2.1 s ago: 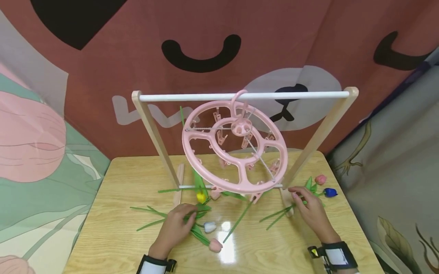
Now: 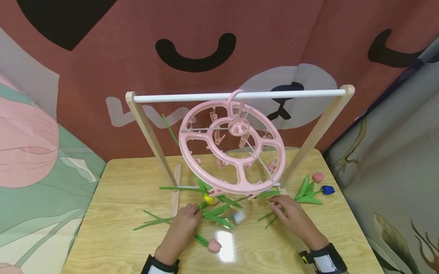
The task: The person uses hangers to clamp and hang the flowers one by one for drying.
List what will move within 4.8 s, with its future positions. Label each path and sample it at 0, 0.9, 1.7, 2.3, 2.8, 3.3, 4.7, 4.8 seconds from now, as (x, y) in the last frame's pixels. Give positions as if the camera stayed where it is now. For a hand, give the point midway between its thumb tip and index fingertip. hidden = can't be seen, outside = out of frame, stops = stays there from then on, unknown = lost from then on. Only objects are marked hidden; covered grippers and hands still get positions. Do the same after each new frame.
light blue tulip: (204, 216) (232, 215) (233, 219) (231, 217) (224, 219) (221, 225) (231, 218) (231, 216)
left hand: (200, 219) (232, 220) (249, 220) (244, 218) (234, 222) (229, 229) (241, 217) (241, 215)
right hand: (272, 204) (259, 217) (266, 223) (281, 193) (276, 161) (274, 166) (265, 191) (264, 192)

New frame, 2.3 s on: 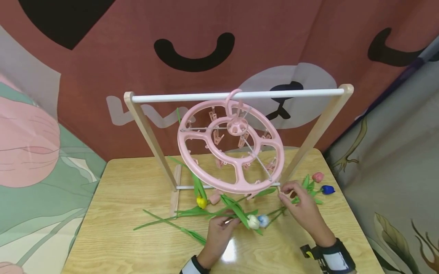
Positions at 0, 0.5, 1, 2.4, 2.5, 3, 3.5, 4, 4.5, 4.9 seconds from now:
light blue tulip: (228, 217) (221, 220) (216, 227) (226, 217) (226, 214) (234, 205) (235, 202) (234, 202) (233, 200) (229, 201)
left hand: (243, 218) (234, 222) (228, 229) (240, 217) (240, 215) (244, 205) (244, 201) (248, 199) (246, 200) (244, 202)
right hand: (281, 193) (275, 161) (273, 166) (264, 191) (263, 192) (257, 196) (252, 198) (249, 198) (253, 195) (284, 173)

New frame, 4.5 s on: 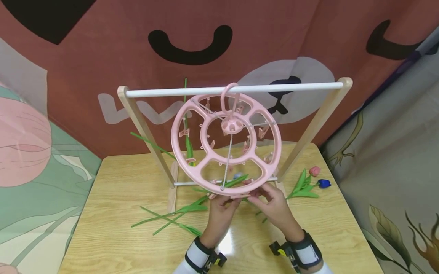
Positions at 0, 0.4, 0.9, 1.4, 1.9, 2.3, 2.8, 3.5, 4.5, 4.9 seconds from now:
pink round clip hanger: (227, 143) (225, 142) (230, 144) (240, 144) (238, 143) (238, 138) stops
light blue tulip: (230, 196) (229, 196) (231, 198) (221, 195) (215, 190) (211, 187) (212, 187) (241, 192) stops
pink tulip: (182, 225) (182, 225) (182, 225) (182, 225) (182, 225) (182, 225) (182, 225) (182, 225) (194, 219) (213, 212)
left hand: (244, 195) (242, 198) (237, 198) (227, 199) (220, 193) (218, 192) (219, 193) (194, 203) (177, 217) (196, 216)
right hand: (251, 191) (282, 169) (277, 172) (276, 185) (274, 189) (293, 189) (282, 189) (281, 185) (278, 192) (266, 201)

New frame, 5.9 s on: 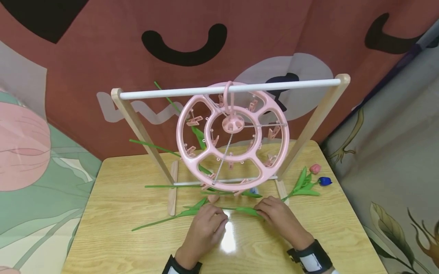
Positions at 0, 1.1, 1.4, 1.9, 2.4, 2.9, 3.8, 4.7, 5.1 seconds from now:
pink tulip: (239, 209) (233, 214) (236, 213) (242, 211) (239, 211) (238, 208) (247, 204) stops
left hand: (229, 220) (249, 211) (250, 215) (248, 220) (248, 215) (243, 207) (249, 198) stops
right hand: (257, 212) (269, 196) (281, 169) (272, 160) (271, 172) (265, 181) (253, 192) stops

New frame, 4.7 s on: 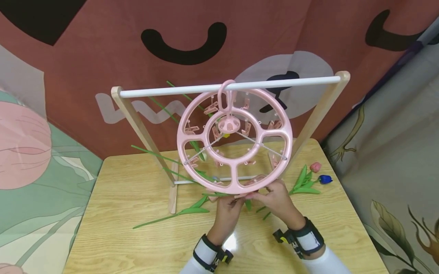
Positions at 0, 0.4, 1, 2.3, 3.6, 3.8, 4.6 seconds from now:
pink tulip: (246, 200) (246, 201) (243, 200) (268, 189) stops
pink tulip: (181, 213) (181, 213) (181, 213) (181, 213) (209, 215) (218, 213) (233, 211)
left hand: (251, 193) (250, 194) (248, 193) (185, 208) (190, 217) (200, 215) (217, 210)
right hand: (249, 191) (250, 191) (255, 189) (290, 180) (272, 196) (260, 203) (259, 215)

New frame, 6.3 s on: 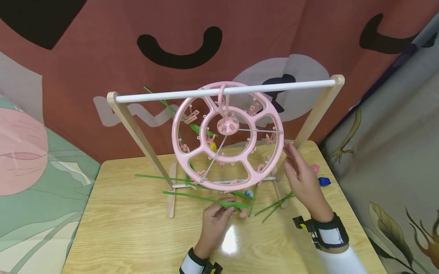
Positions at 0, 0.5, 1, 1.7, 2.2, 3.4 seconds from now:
pink tulip: (217, 202) (220, 201) (225, 204) (223, 215) (224, 206) (236, 204)
left hand: (236, 206) (239, 206) (243, 210) (244, 214) (241, 206) (246, 200)
right hand: (287, 153) (274, 136) (270, 149) (266, 166) (260, 178) (241, 196)

